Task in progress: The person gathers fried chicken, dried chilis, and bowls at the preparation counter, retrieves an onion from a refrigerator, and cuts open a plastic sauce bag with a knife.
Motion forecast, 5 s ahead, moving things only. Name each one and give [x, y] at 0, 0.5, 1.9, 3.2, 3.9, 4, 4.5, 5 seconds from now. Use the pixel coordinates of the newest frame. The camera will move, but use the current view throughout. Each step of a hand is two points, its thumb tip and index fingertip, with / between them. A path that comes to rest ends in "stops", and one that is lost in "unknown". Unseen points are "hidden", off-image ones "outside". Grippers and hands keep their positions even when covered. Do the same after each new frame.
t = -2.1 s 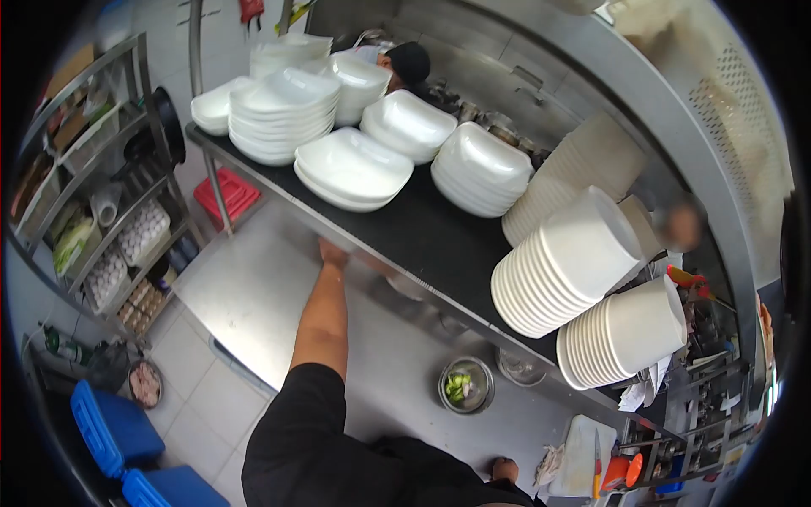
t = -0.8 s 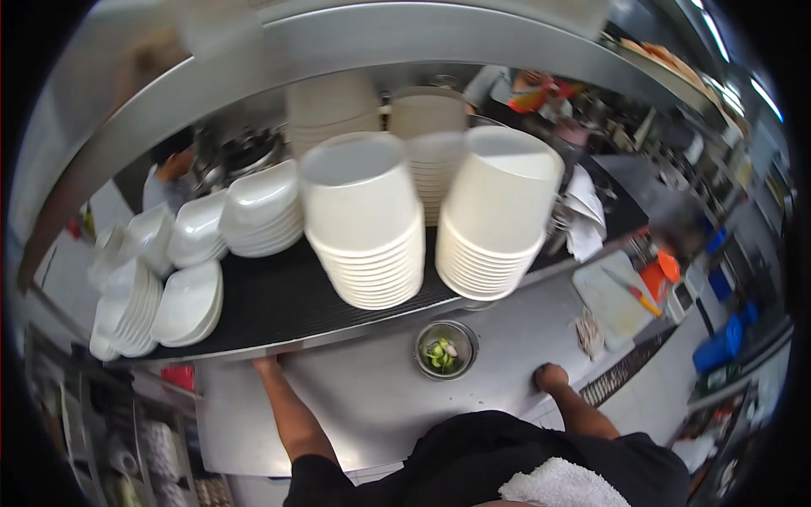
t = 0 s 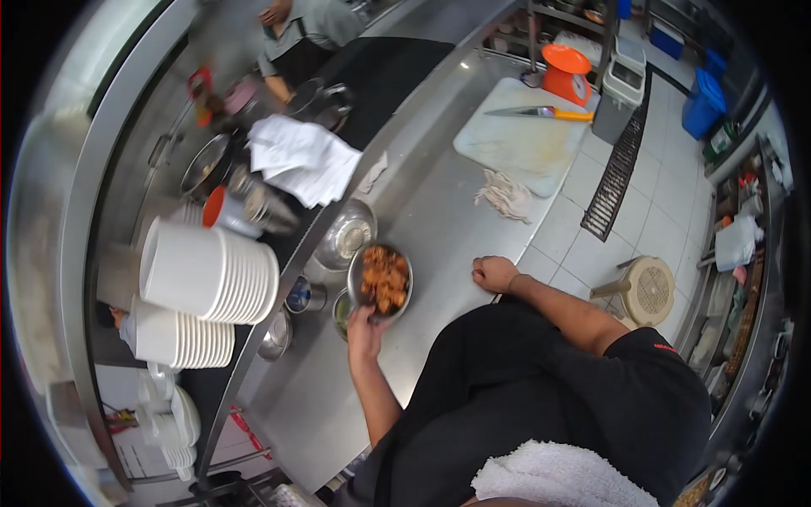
steel bowl of fried chicken: [381, 280] [439, 163] [441, 176] [435, 111] stops
left hand: [371, 307]/[372, 297] [436, 181]/[439, 179] [434, 192]/[434, 197] [467, 179]/[471, 182] [501, 215]/[501, 215] [491, 199]/[494, 197] [514, 130]/[515, 132] [499, 143]/[501, 145]
right hand: [477, 274]/[482, 273] [596, 261]/[599, 263] [601, 271]/[603, 277] [612, 286]/[610, 289] [562, 244]/[564, 249] [552, 222]/[553, 227] [531, 238]/[507, 216] [539, 184]/[531, 162]

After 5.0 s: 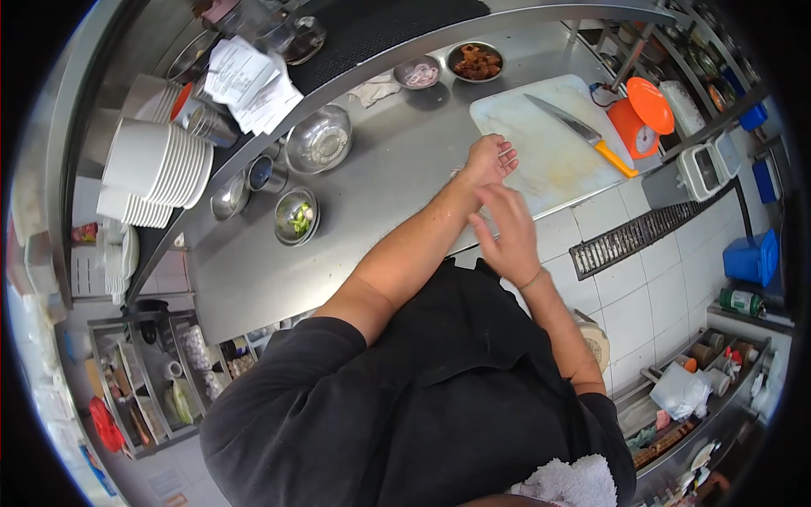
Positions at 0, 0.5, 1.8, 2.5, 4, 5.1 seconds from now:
left hand: [502, 137]/[504, 139] [465, 136]/[468, 138] [466, 138]/[468, 139] [478, 140]/[480, 142] [466, 147]/[471, 151] [502, 185]/[502, 182]
right hand: [482, 215]/[488, 188] [420, 239]/[419, 223] [423, 238]/[420, 223] [441, 241]/[445, 221] [390, 247]/[394, 236] [420, 241]/[420, 229]

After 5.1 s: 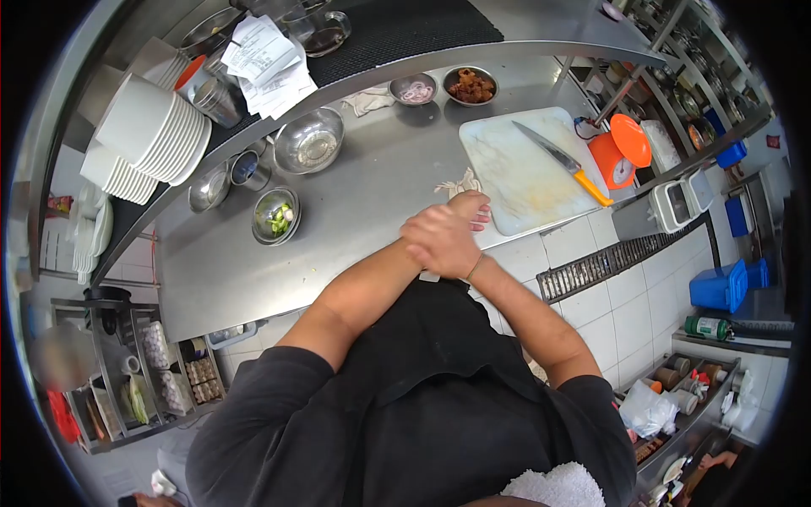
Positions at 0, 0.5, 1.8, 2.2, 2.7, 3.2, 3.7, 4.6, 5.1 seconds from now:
stained off-white rag: [459, 185] [465, 187] hidden [428, 202] [407, 202] [399, 204] [399, 214] [415, 212] [415, 212]
white ceramic dish: hidden hidden hidden hidden hidden [89, 244] [84, 249] [509, 120] [542, 84]
left hand: [487, 202]/[486, 200] [400, 228]/[396, 234] [212, 238]/[214, 240] [205, 204]/[202, 208] [155, 261]/[154, 266] [99, 245]/[99, 240] [81, 271]/[79, 270] [465, 177]/[458, 153] [608, 85]/[569, 57]
right hand: [411, 244]/[411, 233] [448, 205]/[450, 188] [318, 154]/[327, 147] [413, 199]/[426, 180] [399, 210]/[405, 194] [391, 218]/[396, 202] [397, 206]/[411, 188] [523, 137]/[513, 136] [544, 89]/[545, 87]

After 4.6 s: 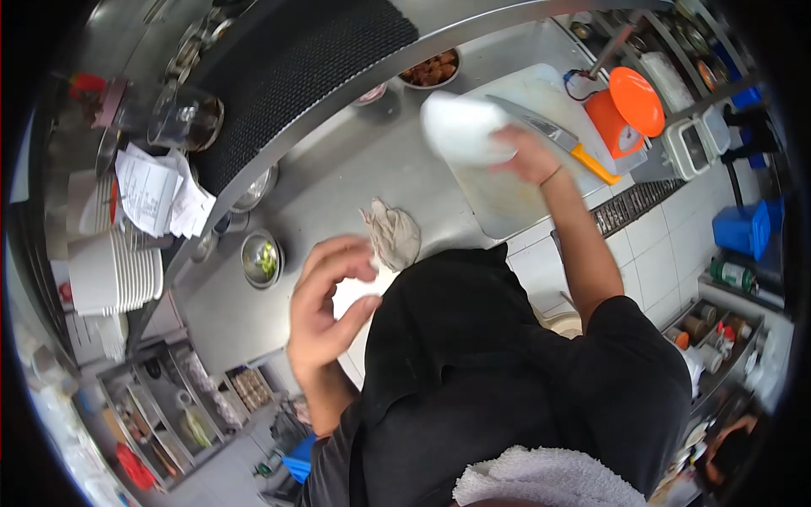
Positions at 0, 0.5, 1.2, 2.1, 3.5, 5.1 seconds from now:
white ceramic dish: [466, 129] [515, 40] [506, 39] [506, 39] [506, 39] hidden
left hand: [385, 296]/[370, 269] outside outside outside [395, 287]/[397, 269] [766, 222]/[762, 221]
right hand: [494, 133]/[484, 129] [520, 43]/[522, 39] [521, 61]/[524, 57] [399, 212]/[393, 205] [414, 251]/[414, 253] [661, 299]/[657, 303]

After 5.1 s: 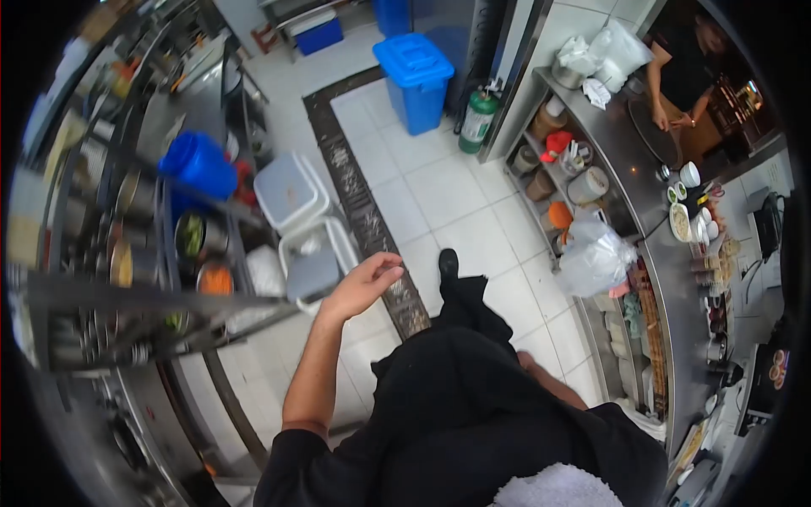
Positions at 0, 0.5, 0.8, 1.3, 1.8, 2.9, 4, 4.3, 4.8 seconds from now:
left hand: [401, 272]/[401, 264] [355, 252]/[359, 265] [349, 207]/[349, 219] [296, 80]/[297, 88] [321, 34]/[319, 39] outside outside outside outside
right hand: [508, 361]/[511, 359] [486, 177]/[489, 176] [448, 107]/[448, 109] [398, 76]/[400, 81] [358, 24]/[361, 27] outside outside outside outside

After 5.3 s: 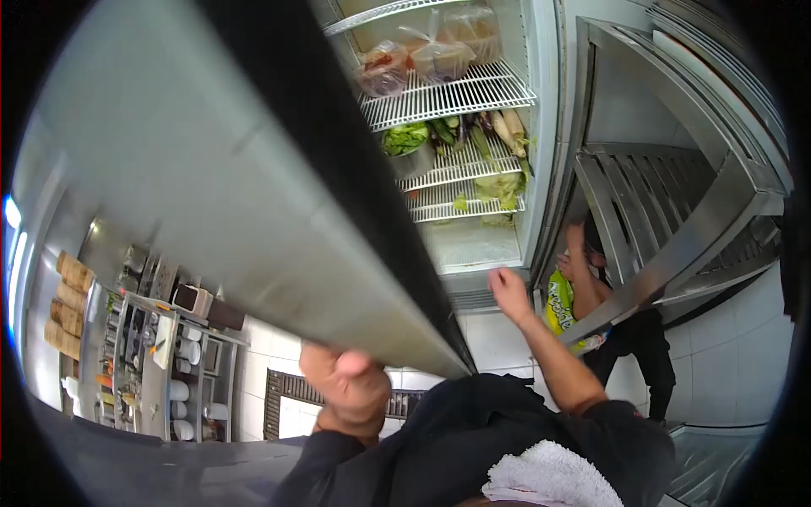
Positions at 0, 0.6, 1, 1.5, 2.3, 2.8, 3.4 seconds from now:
glass refrigerator door: [253, 177] [163, 239] [156, 230] [219, 237] [441, 212] [444, 201] [444, 201]
small plastic bag of red sauce: hidden hidden [366, 61] [423, 111] [524, 365] [520, 375] [347, 337]
left hand: [358, 355]/[366, 308] [228, 366]/[233, 334] [198, 362]/[216, 353] [224, 342]/[229, 345] [573, 187]/[552, 182] [405, 347]/[402, 346] [292, 397]/[297, 400]
right hand: [492, 273]/[492, 278] [356, 61]/[370, 53] [361, 55]/[373, 47] [439, 110]/[420, 108] [521, 362]/[526, 360] [518, 373]/[524, 374] [345, 340]/[352, 335]

